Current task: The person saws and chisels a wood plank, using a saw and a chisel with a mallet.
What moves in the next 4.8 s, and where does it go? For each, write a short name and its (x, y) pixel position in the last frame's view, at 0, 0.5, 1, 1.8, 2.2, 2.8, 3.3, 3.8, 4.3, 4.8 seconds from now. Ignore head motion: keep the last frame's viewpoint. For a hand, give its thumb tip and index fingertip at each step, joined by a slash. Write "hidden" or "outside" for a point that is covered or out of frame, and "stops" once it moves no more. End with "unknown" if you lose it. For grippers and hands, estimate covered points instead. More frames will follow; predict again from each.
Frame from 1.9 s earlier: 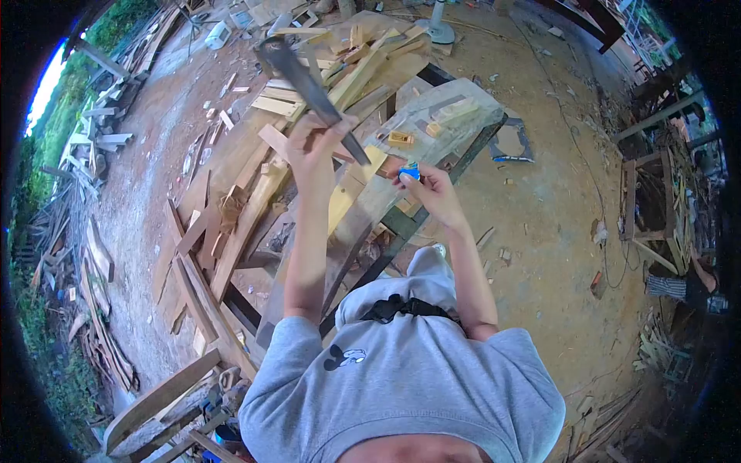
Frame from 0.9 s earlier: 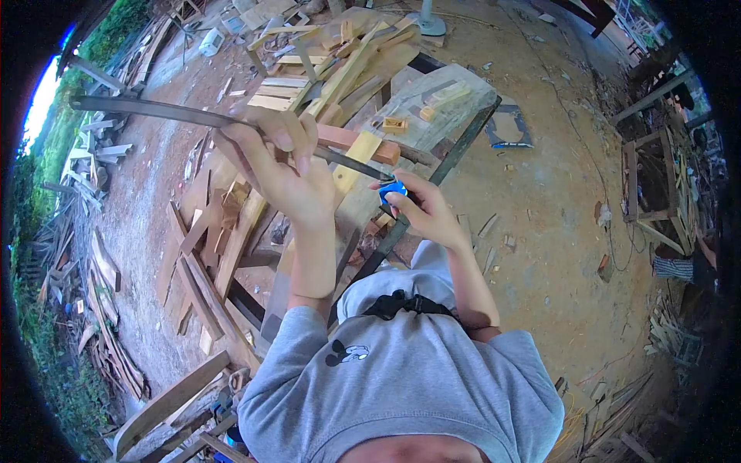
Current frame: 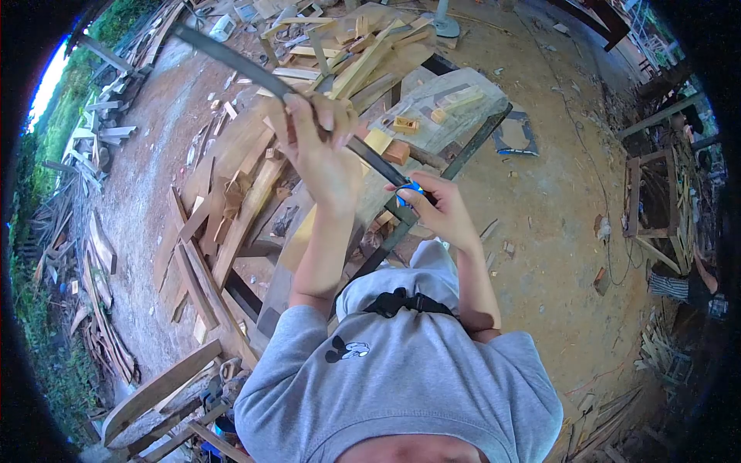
hand saw with blue handle: (318, 118) (337, 109) (331, 128) (338, 129) (366, 124) (367, 162) (362, 162) (354, 179) (327, 111) (244, 146)
long pale yellow plank: (365, 156) (365, 156) (365, 156) (365, 156) (365, 156) (330, 203) (329, 200) (320, 193) (262, 198) (190, 217)
left hand: (287, 102)/(303, 108) (334, 98)/(347, 110) (334, 107)/(341, 118) (351, 106)/(363, 130) (354, 121)/(360, 116) (354, 188)/(338, 172) (352, 188)/(338, 173) (324, 205)/(331, 201) (264, 213)/(255, 211) (200, 219)/(180, 222)
right hand: (402, 194)/(392, 190) (399, 197)/(388, 200) (407, 186)/(398, 191) (407, 188)/(402, 198) (390, 202)/(389, 223) (397, 194)/(404, 197) (384, 184)/(391, 189) (373, 198)/(372, 193) (329, 147)/(335, 154) (253, 160)/(261, 163)

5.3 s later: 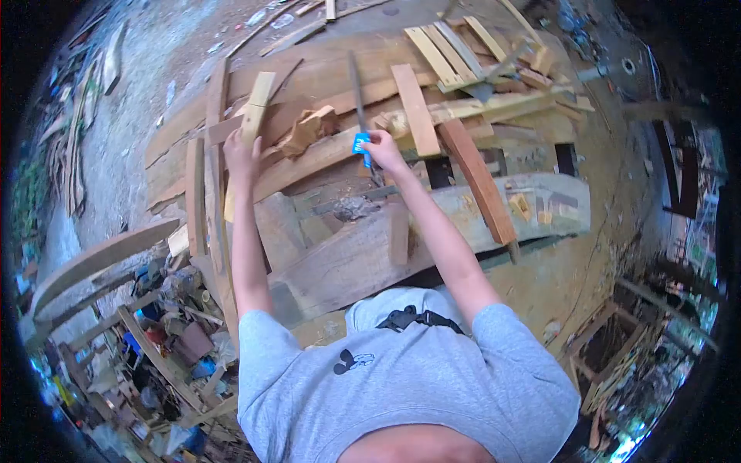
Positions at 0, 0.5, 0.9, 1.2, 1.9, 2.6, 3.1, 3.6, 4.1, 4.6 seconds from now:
long pale yellow plank: (248, 130) (243, 147) stops
thick reddish wood block (mallet): (478, 179) (473, 175) (473, 177) (480, 197) (559, 210) (569, 201) (575, 198) (577, 198) (578, 205) (578, 205)
small gray-brown wood block: (397, 235) (397, 235) (397, 235) (396, 223) (346, 257) (331, 272) stops
short flat pinkish plank: (416, 110) (416, 110) (416, 110) (416, 110) (416, 110) (416, 110) (416, 110) (424, 101) (407, 171) (429, 212)
chisel with dark wooden handle: (513, 249) (513, 249) (513, 249) (513, 249) (513, 249) (513, 249) (513, 249) (513, 249) (507, 223) (535, 290)
left hand: (258, 138)/(241, 127) (361, 289)/(358, 283) (373, 293)/(368, 283) (416, 258)/(391, 240) (346, 285)/(341, 272) (333, 272)/(320, 263) (417, 155)/(419, 157) (411, 142)/(410, 143) (341, 238)/(353, 225) (367, 271)/(380, 266)
right hand: (362, 142)/(366, 135) (463, 193)/(483, 178) (472, 196)/(488, 192) (484, 222)/(498, 215) (557, 220)/(569, 222) (565, 221)/(580, 219) (574, 211)/(589, 207) (576, 209)/(596, 207) (507, 246)/(515, 247) (532, 323)/(533, 316)

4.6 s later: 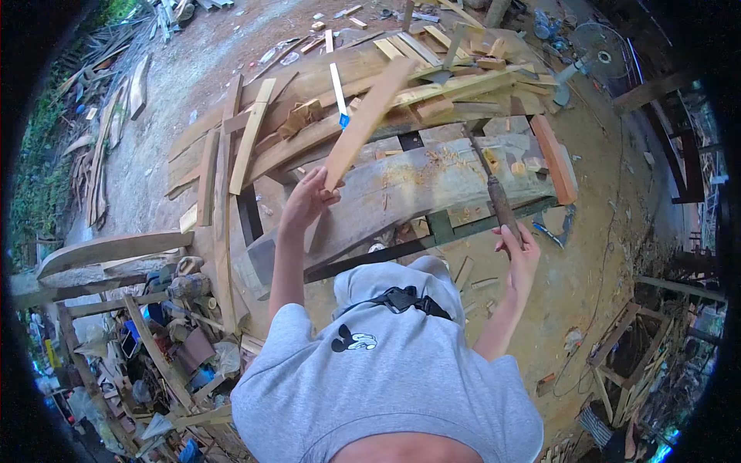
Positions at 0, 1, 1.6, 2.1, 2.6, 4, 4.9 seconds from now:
thick reddish wood block (mallet): (555, 159) (555, 159) (555, 159) (555, 159) (555, 159) (548, 135) (293, 170)
short flat pinkish plank: (367, 119) (430, 187) (386, 192) stops
chisel with dark wooden handle: (496, 191) (434, 241) (342, 216) (309, 227) (294, 202) (309, 211) (302, 208)
left hand: (321, 170)/(334, 171) (454, 240)/(455, 219) (334, 190)/(338, 205) (273, 217)/(288, 226) (291, 180)/(294, 194) (304, 188)/(306, 199) (297, 193)/(305, 199)
right hand: (504, 228)/(505, 224) (439, 249)/(446, 217) (419, 193)/(415, 168) (400, 172)/(403, 159) (338, 119)/(346, 128) (544, 151)/(561, 143) (349, 152)/(319, 130)

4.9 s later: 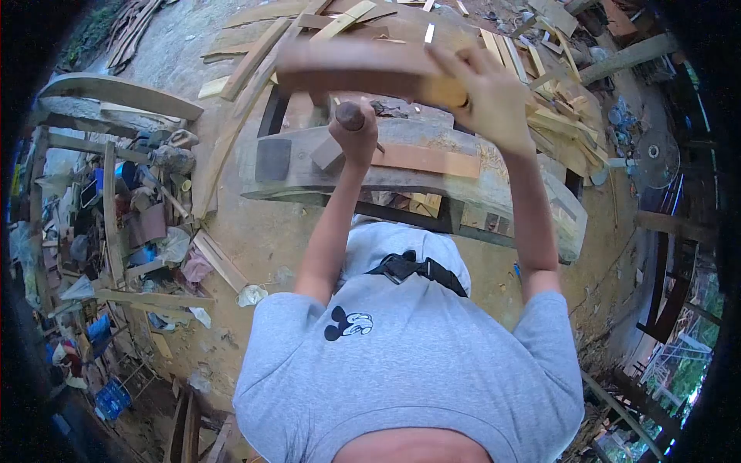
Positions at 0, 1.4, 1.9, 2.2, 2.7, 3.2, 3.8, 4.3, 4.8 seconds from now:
thick reddish wood block (mallet): (388, 72) (514, 54) (523, 57) (531, 51) (527, 66) (388, 84) (539, 75) (512, 82) (404, 113)
chisel with dark wooden handle: (353, 120) (363, 122) (368, 125) (364, 128) (355, 127) (371, 125) (360, 123) (365, 123) (367, 122)
left hand: (361, 102)/(364, 112) (379, 108)/(378, 119) (381, 109)/(379, 121) (377, 112)/(376, 125) (367, 110)/(367, 120) (385, 107)/(381, 118) (373, 105)/(373, 114) (380, 109)/(376, 111) (393, 108)/(389, 113)
right hand: (452, 90)/(445, 53) (470, 53)/(502, 31) (462, 72)/(496, 46) (503, 48)/(539, 14) (465, 77)/(495, 50) (451, 108)/(451, 74) (492, 86)/(519, 55) (471, 87)/(509, 51) (472, 123)/(450, 88)

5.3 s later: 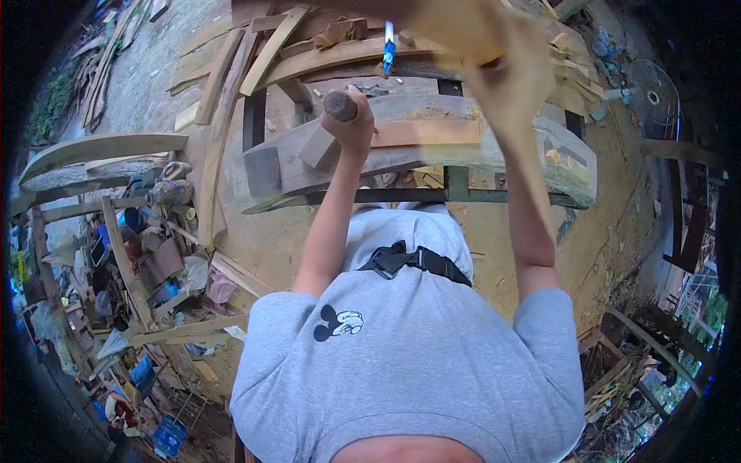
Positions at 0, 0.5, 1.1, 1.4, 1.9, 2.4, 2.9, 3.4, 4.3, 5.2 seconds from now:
thick reddish wood block (mallet): (417, 17) (561, 9) (415, 91) (530, 33) (445, 112) (435, 10) (581, 11) (557, 21) (446, 101) (444, 102)
chisel with dark wooden handle: (344, 110) (348, 107) (360, 107) (365, 107) (360, 108) (355, 109) (350, 112) (370, 100) (325, 115) (339, 110)
left hand: (355, 91)/(359, 101) (362, 89)/(362, 100) (362, 90)/(363, 96) (378, 91)/(377, 102) (382, 88)/(378, 97) (371, 93)/(371, 100) (358, 92)/(361, 101) (383, 81)/(383, 92) (313, 92)/(313, 104) (342, 86)/(345, 98)
right hand: (460, 51)/(471, 11) (478, 31)/(524, 1) (476, 90)/(463, 58) (490, 82)/(521, 47) (498, 117)/(490, 87) (497, 86)/(503, 40) (498, 33)/(539, 6) (496, 66)/(521, 42) (454, 138)/(463, 114) (454, 140)/(463, 116)

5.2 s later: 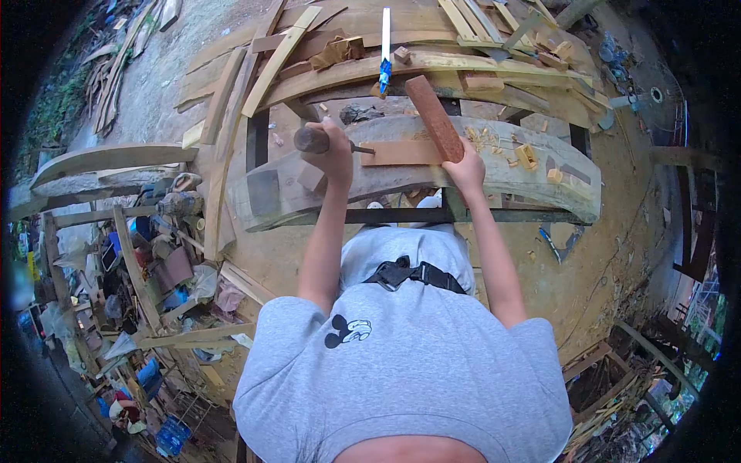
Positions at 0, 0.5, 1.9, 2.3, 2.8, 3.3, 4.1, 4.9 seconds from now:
thick reddish wood block (mallet): (438, 124) (558, 48) (414, 72) (469, 71) (388, 83) (396, 67) (404, 89) (396, 78)
chisel with dark wooden handle: (325, 142) (338, 125) (350, 122) (351, 116) (361, 111) (366, 105) (368, 117) (368, 112)
left hand: (327, 118)/(330, 131) (350, 108)/(352, 117) (368, 109)/(365, 116) (366, 104)/(364, 113) (373, 97)/(369, 105) (381, 99)/(376, 103) (384, 108)/(377, 113) (382, 100)/(375, 111)
right hand: (448, 162)/(457, 137) (481, 65)/(522, 34) (446, 99)/(483, 66) (438, 96)/(467, 69) (446, 102)/(437, 72) (480, 98)/(466, 56) (453, 90)/(462, 56) (463, 101)/(465, 68)

